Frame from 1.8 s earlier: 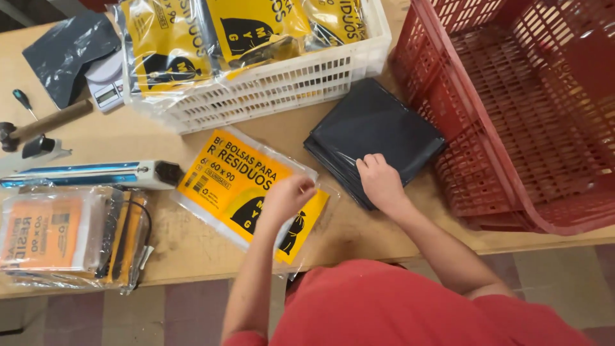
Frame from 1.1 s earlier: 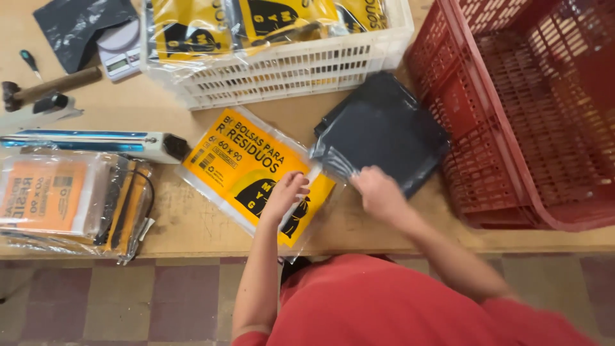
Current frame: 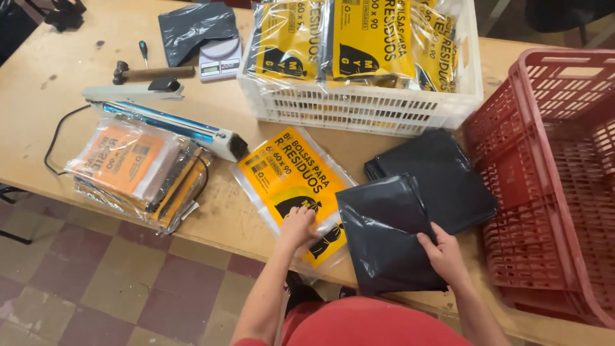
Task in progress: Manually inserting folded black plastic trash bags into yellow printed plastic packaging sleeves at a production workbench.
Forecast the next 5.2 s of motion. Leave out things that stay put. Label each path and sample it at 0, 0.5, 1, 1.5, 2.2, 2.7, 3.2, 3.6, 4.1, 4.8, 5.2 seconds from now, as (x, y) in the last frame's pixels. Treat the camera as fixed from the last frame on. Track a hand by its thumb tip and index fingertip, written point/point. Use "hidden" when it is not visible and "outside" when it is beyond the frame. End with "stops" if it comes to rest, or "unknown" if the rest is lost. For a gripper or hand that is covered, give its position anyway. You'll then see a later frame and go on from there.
folded black trash bags: (389, 235) (381, 244) (356, 237) (381, 239) (367, 245) (357, 238) (333, 247) (327, 245) (328, 266) hidden hidden
yellow printed packaging sleeve: (298, 190) (294, 183) (286, 177) (294, 183) (291, 180) (290, 182) (295, 177) (290, 180) (329, 232) (415, 53) (437, 48)
left hand: (317, 238)/(312, 224) (310, 209)/(311, 213) (302, 200)/(303, 199) (312, 209)/(308, 208) (321, 205)/(314, 212) (318, 209)/(316, 208) (308, 217)/(309, 215) (278, 243)/(275, 232) (316, 277)/(302, 247) (426, 61)/(448, 5) (387, 184)/(375, 175)
right hand: (420, 234)/(414, 226) (414, 244)/(414, 233) (382, 233)/(379, 223) (415, 242)/(413, 234) (394, 244)/(392, 235) (382, 237)/(379, 229) (344, 201)/(352, 197) (344, 199)/(345, 207) (361, 255)/(361, 264) (403, 224)/(411, 205) (412, 212)/(412, 210)

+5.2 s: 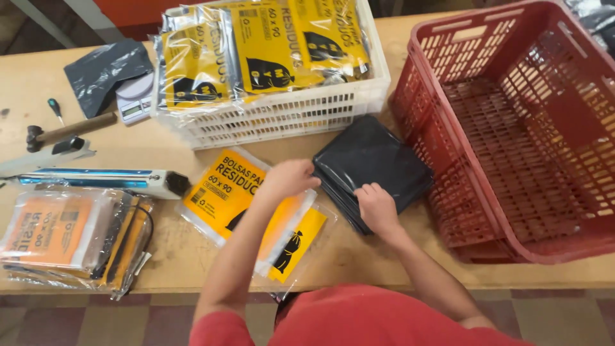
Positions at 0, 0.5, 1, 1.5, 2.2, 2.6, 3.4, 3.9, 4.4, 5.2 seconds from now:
folded black trash bags: (375, 168) (341, 221) (346, 224) (320, 238) (292, 251) (287, 251) (300, 257) (272, 247) (251, 140) hidden
yellow printed packaging sleeve: (240, 197) (240, 197) (240, 204) (238, 200) (239, 199) (236, 201) (267, 224) (278, 231) (270, 112) (261, 86)
folded black trash bags: hidden hidden (358, 166) (358, 166) (358, 166) (358, 166) (358, 166) (358, 166) (370, 165) (373, 165)
yellow printed packaging sleeve: hidden hidden hidden hidden hidden hidden (266, 209) (266, 209) (266, 209) (287, 217)
left hand: (320, 182)/(309, 176) (319, 208)/(317, 199) (272, 237)/(268, 225) (258, 225)/(261, 231) (258, 250)/(249, 238) (244, 265)/(237, 256) (272, 294)/(273, 283) (280, 270)/(240, 242) (232, 124)/(234, 125) (262, 213)/(251, 199)
right hand: (359, 199)/(359, 197) (349, 234)/(352, 217) (366, 213)/(362, 207) (343, 223)/(341, 220) (295, 195)/(305, 189) (293, 194)/(301, 195) (319, 218)/(328, 223) (303, 228)/(305, 244) (340, 215)/(338, 204) (361, 200)/(357, 190)

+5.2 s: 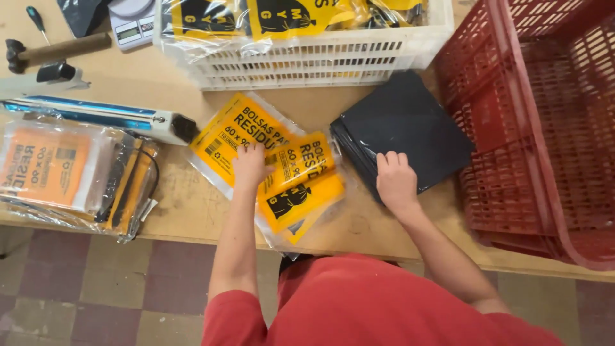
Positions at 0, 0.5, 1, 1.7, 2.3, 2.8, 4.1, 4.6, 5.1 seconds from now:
folded black trash bags: (404, 133) (354, 160) (317, 194) (344, 215) (332, 199) (343, 208) (298, 227) (292, 227) (290, 218)
yellow printed packaging sleeve: (300, 178) (252, 166) (244, 157) (251, 153) (244, 153) (252, 154) (231, 164) (241, 166) (293, 198)
left hand: (273, 169)/(262, 154) (255, 139)/(252, 150) (291, 173)/(293, 167) (275, 185)/(272, 185) (269, 193)/(267, 190) (284, 183)/(276, 188) (282, 177)/(282, 175) (242, 237)/(236, 226) (269, 232)/(247, 212)
right hand: (384, 170)/(381, 158) (338, 203)/(329, 195) (335, 183)/(337, 146) (370, 207)/(368, 205) (356, 193)/(356, 192) (365, 202)/(362, 200) (297, 177)/(306, 170) (306, 177)/(309, 183) (328, 199)/(336, 210)

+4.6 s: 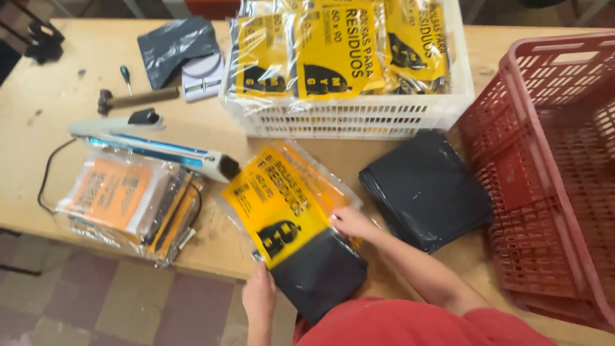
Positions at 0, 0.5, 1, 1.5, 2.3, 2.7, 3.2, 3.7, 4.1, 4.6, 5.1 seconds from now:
folded black trash bags: (317, 271) (320, 261) (304, 209) hidden hidden hidden hidden hidden hidden hidden hidden
yellow printed packaging sleeve: (277, 207) (328, 239) (314, 186) (287, 54) (270, 64) (270, 64) (270, 64) (270, 64) (270, 64) hidden hidden
folded black trash bags: (428, 190) (428, 190) (428, 190) (426, 187) (391, 215) (393, 227) (385, 239) (363, 234) (412, 221) (390, 255) (357, 241)
yellow printed packaging sleeve: (319, 183) (319, 183) (319, 183) (319, 183) (319, 183) (319, 183) (319, 183) (319, 183) (284, 207) (283, 200) (275, 199)
left hand: (269, 277)/(265, 265) (300, 271)/(281, 250) (278, 168)/(285, 154) (306, 128)/(306, 130) (338, 211)/(339, 210) (358, 204)/(355, 200) (363, 211)/(362, 208) (336, 212)/(332, 210) (304, 245)/(306, 239) (300, 225)/(301, 229) (307, 244)/(299, 224)
right hand: (335, 222)/(337, 229) (358, 244)/(366, 255) (378, 228)/(377, 223) (397, 221)/(402, 208) (382, 266)/(372, 260) (404, 239)/(410, 211) (398, 243)/(402, 228) (381, 237)/(380, 230) (436, 220)/(432, 209) (410, 252)/(405, 238) (375, 232)/(372, 219)

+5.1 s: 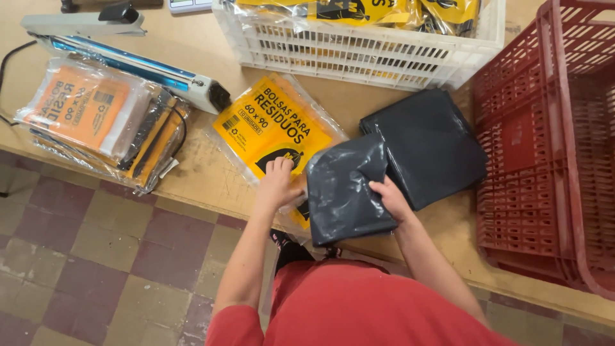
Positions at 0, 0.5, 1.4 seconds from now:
folded black trash bags: (350, 190) (359, 203) (351, 202)
left hand: (298, 188)/(292, 167) (304, 174)/(296, 173) (301, 162)/(297, 163)
right hand: (369, 183)/(367, 170) (381, 196)/(378, 179) (373, 198)/(367, 184)

